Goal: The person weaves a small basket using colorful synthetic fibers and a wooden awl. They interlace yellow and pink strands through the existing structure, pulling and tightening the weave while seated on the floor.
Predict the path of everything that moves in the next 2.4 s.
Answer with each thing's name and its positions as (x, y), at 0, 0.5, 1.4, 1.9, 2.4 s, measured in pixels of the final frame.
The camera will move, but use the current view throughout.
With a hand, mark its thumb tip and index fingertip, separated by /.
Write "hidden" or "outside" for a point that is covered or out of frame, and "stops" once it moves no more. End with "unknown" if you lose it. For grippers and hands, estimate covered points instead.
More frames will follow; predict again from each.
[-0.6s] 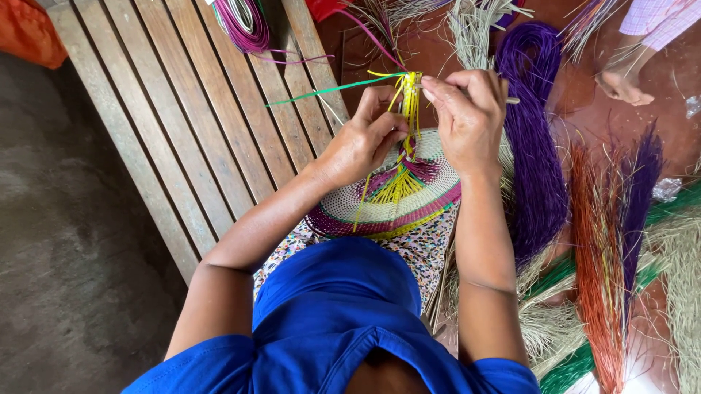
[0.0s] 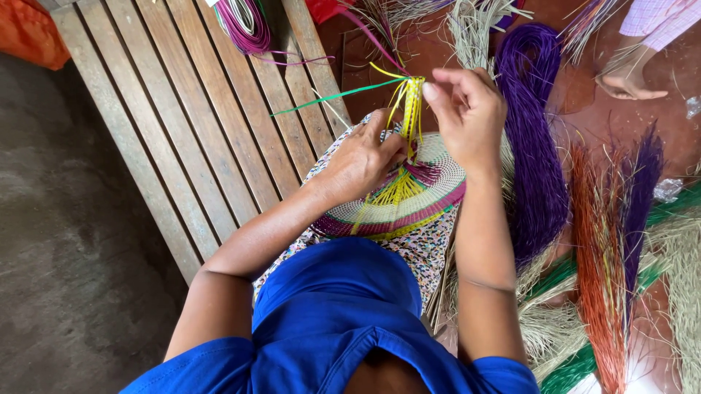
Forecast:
left hand: (401, 152)/(400, 146) (402, 136)/(384, 114) (402, 104)/(413, 63) (397, 66)/(397, 65) (401, 68)/(403, 68)
right hand: (428, 86)/(435, 77) (399, 112)/(412, 100) (393, 127)/(410, 123) (434, 113)/(424, 105) (397, 113)/(407, 129)

